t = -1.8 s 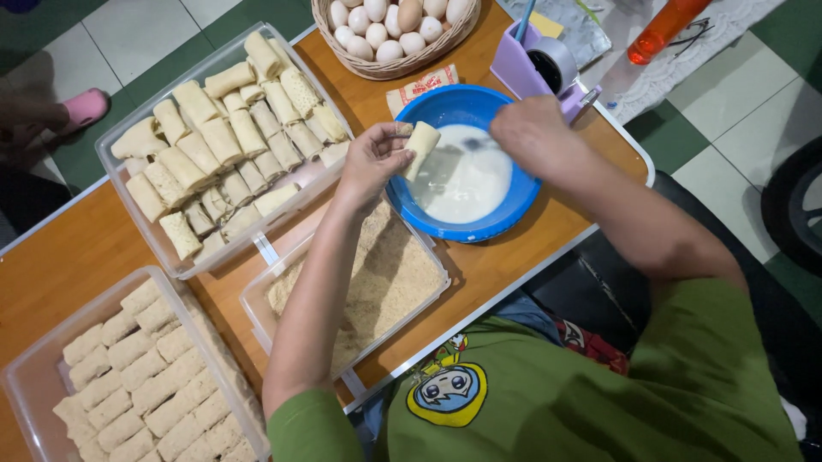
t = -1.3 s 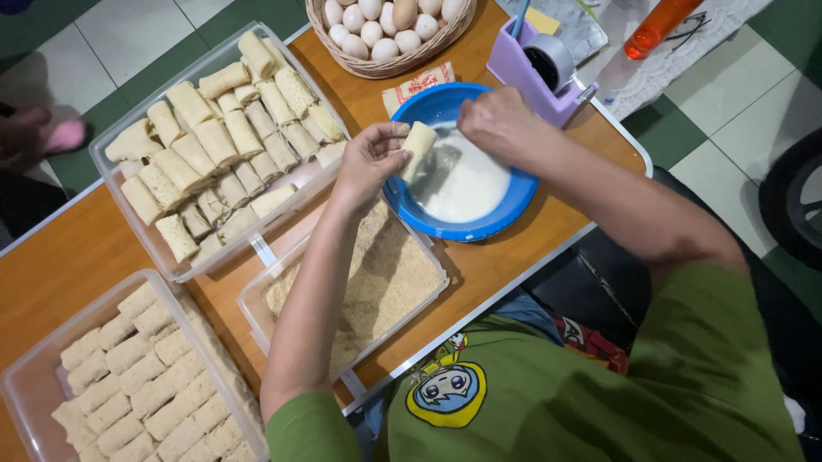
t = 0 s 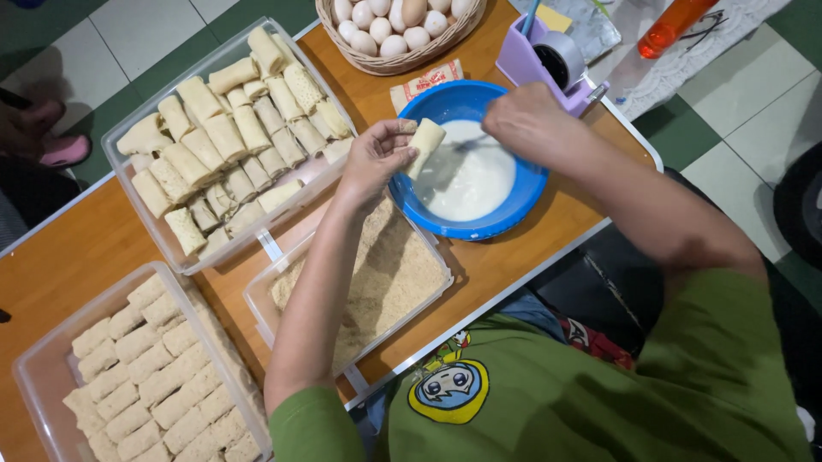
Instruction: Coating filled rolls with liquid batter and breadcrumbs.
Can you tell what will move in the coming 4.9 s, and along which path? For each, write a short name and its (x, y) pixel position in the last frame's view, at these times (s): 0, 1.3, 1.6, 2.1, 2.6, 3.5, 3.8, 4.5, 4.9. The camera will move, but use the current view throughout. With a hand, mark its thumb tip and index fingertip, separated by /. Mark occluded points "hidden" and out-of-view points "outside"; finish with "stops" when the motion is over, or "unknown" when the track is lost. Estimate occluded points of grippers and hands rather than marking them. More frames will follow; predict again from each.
pale filled roll: (423, 146) (423, 145) (424, 146) (424, 147) (425, 150) (447, 169) (447, 161) (443, 174) (439, 170)
metal fork: (473, 142) (484, 181) (472, 144) (471, 136) (469, 129) (504, 142) (496, 136) (450, 137) (480, 172)
left hand: (414, 149)/(413, 127) (413, 149)/(411, 127) (414, 150)/(412, 126) (415, 151)/(413, 128) (416, 153)/(415, 129) (443, 173)/(448, 148) (436, 168)/(446, 139) (413, 193)/(433, 163) (409, 175)/(422, 151)
right hand: (505, 125)/(508, 127) (501, 167)/(501, 170) (505, 126)/(507, 129) (533, 144)/(529, 148) (497, 126)/(499, 127) (539, 147)/(538, 148) (532, 145)/(531, 144) (483, 145)/(485, 144) (511, 182)/(512, 177)

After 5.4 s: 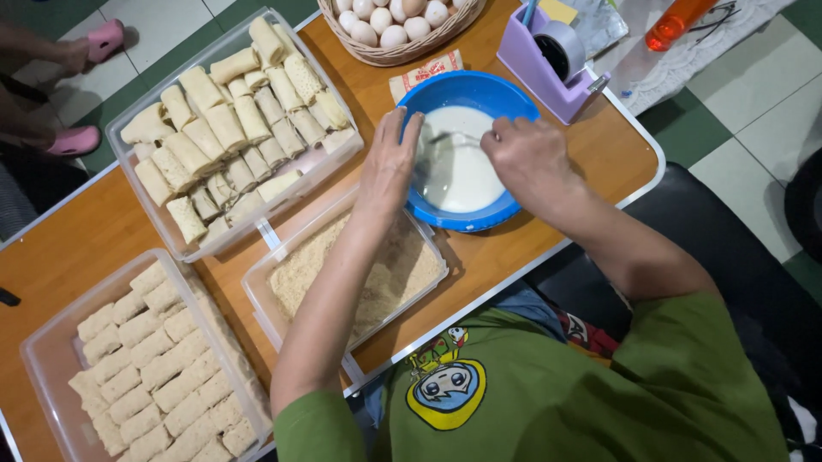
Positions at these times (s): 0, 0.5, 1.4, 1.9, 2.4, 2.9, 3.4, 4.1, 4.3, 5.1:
pale filled roll: (430, 151) (433, 152) (433, 151) (432, 156) (432, 154) (431, 150) (433, 156) (432, 171) (436, 175) (459, 186)
metal fork: (467, 140) (481, 119) (469, 148) (484, 143) (461, 152) (460, 109) (462, 131) (498, 137) (472, 155) (497, 150)
right hand: (500, 151)/(495, 145) (510, 123)/(512, 123) (502, 152)/(501, 149) (516, 143)/(515, 143) (495, 149)/(495, 149) (491, 115)/(492, 113) (489, 132)/(492, 132) (526, 141)/(524, 139) (503, 150)/(496, 149) (538, 152)/(536, 148)

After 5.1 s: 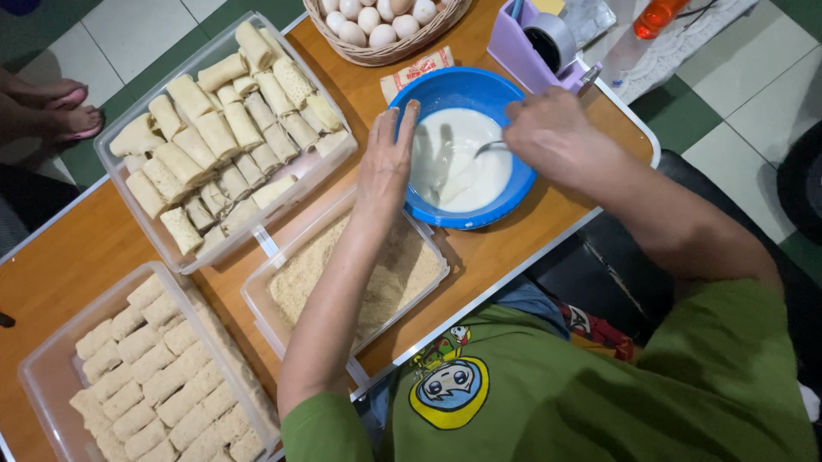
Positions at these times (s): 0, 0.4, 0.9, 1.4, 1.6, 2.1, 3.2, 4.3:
pale filled roll: (455, 184) (457, 184) (456, 189) (447, 186) (443, 185) (432, 161) (441, 152) (439, 147)
metal fork: (492, 146) (486, 121) (482, 169) (490, 125) (485, 165) (470, 115) (474, 142) (458, 149)
left hand: (393, 147)/(411, 102) (394, 147)/(410, 101) (395, 146)/(413, 101) (392, 148)/(413, 100) (395, 147)/(413, 101) (393, 145)/(413, 101) (423, 142)/(435, 121) (422, 133)/(432, 123)
right hand: (533, 146)/(531, 143) (521, 119)/(514, 116) (505, 160)/(501, 163) (514, 124)/(511, 124) (505, 158)/(497, 162) (508, 115)/(501, 112) (496, 135)/(490, 136) (483, 151)/(477, 147)

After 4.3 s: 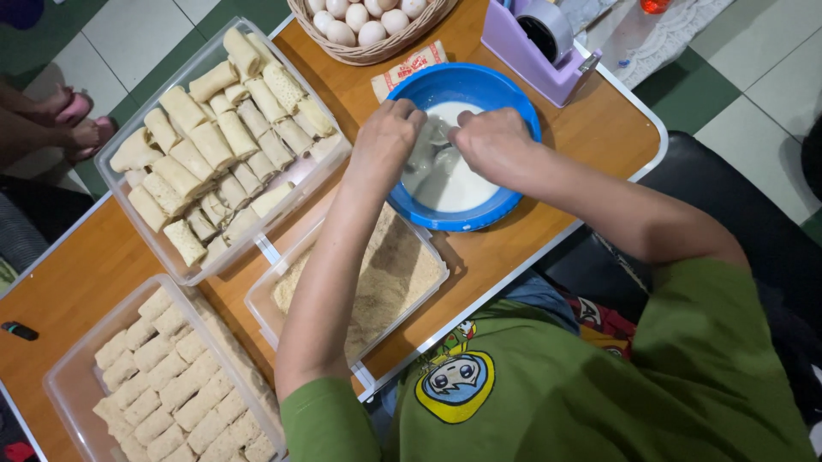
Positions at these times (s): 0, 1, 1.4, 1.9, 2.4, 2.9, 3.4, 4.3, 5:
pale filled roll: (425, 145) (424, 146) (422, 177) (432, 192) (442, 197) (446, 195) (426, 149) (417, 148) (416, 145)
metal fork: (444, 146) (451, 145) (442, 169) (458, 180) (471, 181) (472, 177) (452, 145) hidden hidden
left hand: (407, 133)/(416, 121) (404, 133)/(411, 123) (413, 160)/(428, 152) (412, 172)/(423, 173) (429, 195)/(430, 188) (430, 198)/(438, 184) (412, 165)/(408, 146) (405, 154)/(407, 140) (407, 154)/(404, 139)
right hand: (469, 147)/(463, 144) (475, 143)/(471, 143) (476, 170)/(471, 168) (496, 181)/(487, 178) (507, 175)/(502, 173) (510, 167)/(509, 168) (466, 146)/(466, 143) (428, 170)/(421, 143) (428, 163)/(431, 141)

